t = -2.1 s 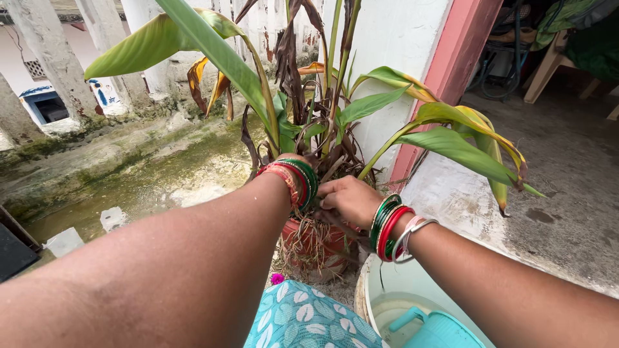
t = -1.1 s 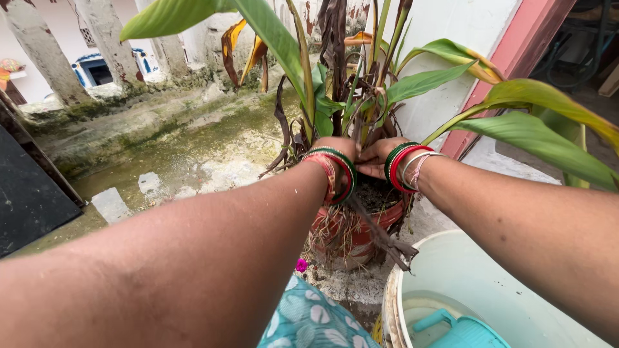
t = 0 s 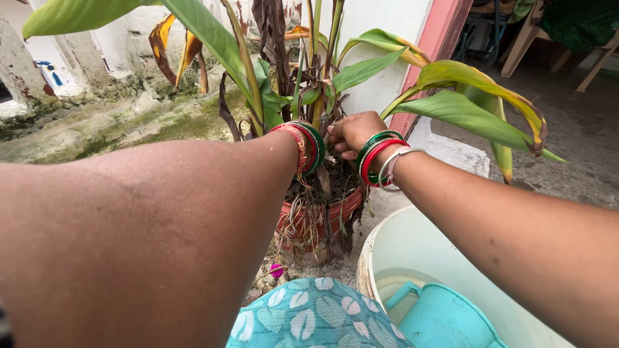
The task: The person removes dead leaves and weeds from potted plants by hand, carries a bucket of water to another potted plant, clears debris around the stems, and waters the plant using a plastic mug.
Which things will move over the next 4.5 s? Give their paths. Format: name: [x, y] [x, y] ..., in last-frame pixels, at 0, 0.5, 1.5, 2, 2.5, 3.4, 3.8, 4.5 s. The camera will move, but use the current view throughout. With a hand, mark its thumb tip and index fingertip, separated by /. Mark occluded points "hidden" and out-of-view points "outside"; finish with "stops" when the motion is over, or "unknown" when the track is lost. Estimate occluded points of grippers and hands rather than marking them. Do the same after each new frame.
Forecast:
long dried brown leaf: [326, 191] [313, 202] [306, 235] [288, 228] [286, 249] hidden hidden [349, 199]
left hand: [326, 149]/[308, 149] [335, 158]/[316, 157] [314, 143]/[301, 152] [308, 145]/[300, 157] [322, 162]/[314, 156] [317, 168]/[314, 161] [321, 153]/[317, 154] [308, 123]/[318, 129]
right hand: [328, 127]/[328, 132] [319, 138]/[316, 145] [317, 143]/[314, 148] [314, 138]/[307, 143] [325, 163]/[338, 160] [332, 157]/[342, 160] [336, 139]/[330, 132] [332, 147]/[331, 138]

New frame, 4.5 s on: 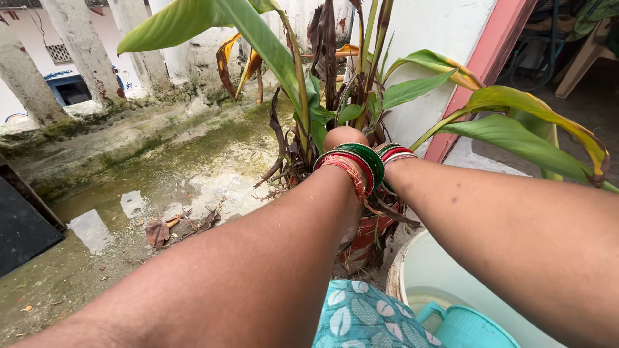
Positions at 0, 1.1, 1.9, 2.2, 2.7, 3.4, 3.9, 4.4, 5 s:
long dried brown leaf: [389, 211] [262, 234] [266, 209] [255, 196] [251, 229] [261, 227] [255, 229] [266, 231] [257, 233]
plant stalk with broad green leaves: [278, 60] [278, 60] [278, 60] [278, 60] [269, 58] [256, 69] [257, 77] [266, 67] [284, 70]
left hand: [357, 132]/[368, 139] [295, 131]/[292, 147] [272, 150]/[266, 149] [290, 96]/[284, 101] [285, 126]/[290, 130] [287, 139]/[285, 141] [291, 153]/[286, 146] [313, 153]/[299, 140] [281, 158]/[279, 151]
right hand: [374, 159]/[375, 150] [382, 159]/[376, 158] [332, 154]/[326, 137] [324, 149]/[316, 135] [303, 106]/[300, 117] [288, 142]/[289, 147] [291, 137]/[294, 126] [298, 153]/[300, 146] [302, 142]/[301, 135]

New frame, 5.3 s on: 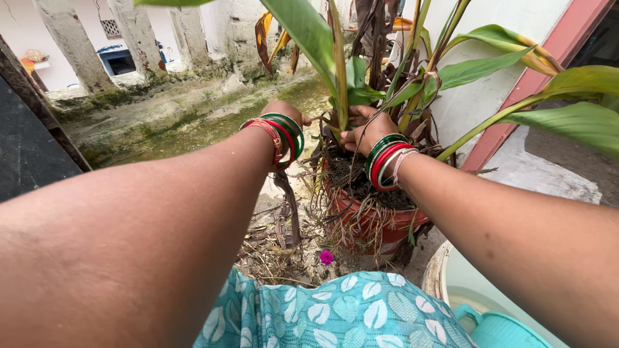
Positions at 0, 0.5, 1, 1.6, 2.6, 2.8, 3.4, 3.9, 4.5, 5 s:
long dried brown leaf: [288, 208] [282, 213] [281, 209] [286, 203] [303, 215] [303, 220] [292, 215] [277, 226] [283, 235] [293, 241]
plant stalk with broad green leaves: [314, 46] [315, 49] [325, 48] [306, 56] [302, 61] [303, 62] [300, 55] [284, 65] [282, 70] [295, 78]
left hand: [305, 127]/[306, 119] [309, 145]/[318, 138] [308, 125]/[320, 123] [304, 74]/[303, 67] [284, 110]/[289, 113] [281, 129]/[291, 133] [302, 86]/[313, 90] [325, 103]/[325, 112] [340, 126]/[330, 130] [349, 134]/[335, 135]
right hand: [344, 134]/[350, 111] [346, 110]/[353, 77] [343, 96]/[378, 57] [337, 119]/[340, 74] [330, 115]/[328, 119] [329, 117]/[325, 120] [313, 149]/[298, 153] [330, 115]/[317, 130] [321, 111]/[305, 122] [323, 109]/[306, 114]

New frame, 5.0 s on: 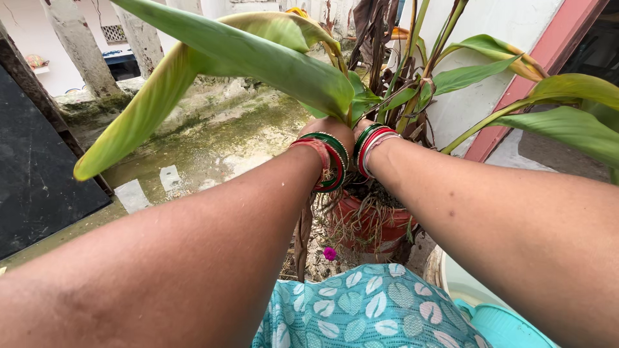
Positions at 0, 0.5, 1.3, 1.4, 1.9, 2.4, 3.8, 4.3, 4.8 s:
long dried brown leaf: [303, 237] [304, 235] [311, 229] [312, 229] [317, 225] [302, 218] [346, 250] [353, 244] [346, 231]
plant stalk with broad green leaves: [305, 77] [320, 64] [371, 30] outside [358, 45] [352, 46] [406, 62] [400, 58] [355, 39]
left hand: [357, 132]/[343, 133] [367, 117]/[332, 130] [442, 25]/[434, 33] [395, 37]/[395, 40] [350, 116]/[340, 121] [318, 132]/[314, 140] [340, 125]/[351, 123] [326, 127]/[343, 127] [340, 127]/[353, 136]
right hand: [330, 108]/[313, 113] [352, 109]/[337, 109] [361, 108]/[348, 102] [367, 109]/[354, 103] [356, 119]/[344, 109] [349, 125]/[337, 116] [366, 129]/[359, 123] [359, 124]/[357, 120] [355, 124]/[343, 122]

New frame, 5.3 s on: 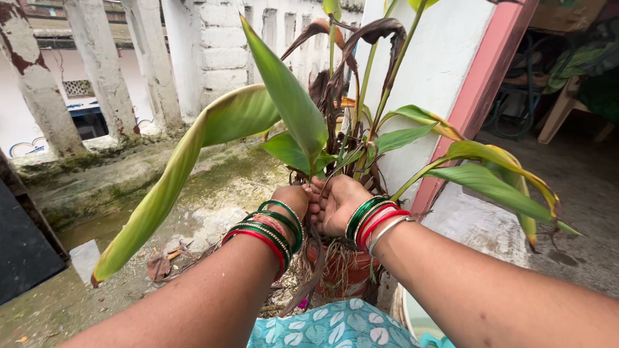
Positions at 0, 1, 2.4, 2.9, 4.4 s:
long dried brown leaf: [311, 276] [276, 292] [297, 312] hidden [322, 278]
plant stalk with broad green leaves: [302, 121] [318, 122] [341, 137] [331, 123] [321, 112]
left hand: [307, 187]/[316, 197] [317, 181]/[321, 191] [332, 177]/[326, 185] [337, 198]/[335, 191] [324, 166]/[319, 188]
right hand: [315, 182]/[310, 183] [325, 180]/[311, 180] [334, 169]/[325, 172] [347, 172]/[337, 172] [338, 171]/[333, 164]

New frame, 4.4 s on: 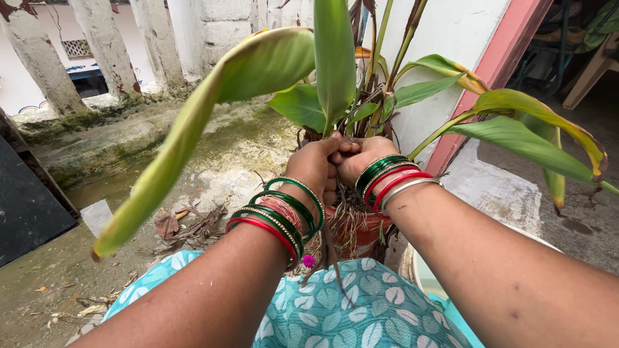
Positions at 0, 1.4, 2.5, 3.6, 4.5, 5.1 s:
long dried brown leaf: [329, 249] [333, 194] [281, 201] hidden hidden hidden
plant stalk with broad green leaves: [335, 77] [307, 60] [291, 64] [298, 71] [302, 78] [302, 78]
left hand: [336, 135]/[330, 158] [327, 96]/[321, 90] [319, 91]/[306, 83] [353, 129]/[344, 130] [352, 195]/[347, 193] [341, 199]/[334, 195]
right hand: [350, 142]/[344, 135] [358, 138]/[350, 138] [410, 82]/[388, 77] [398, 140]/[397, 138] [377, 227]/[344, 200] [385, 231]/[346, 202]

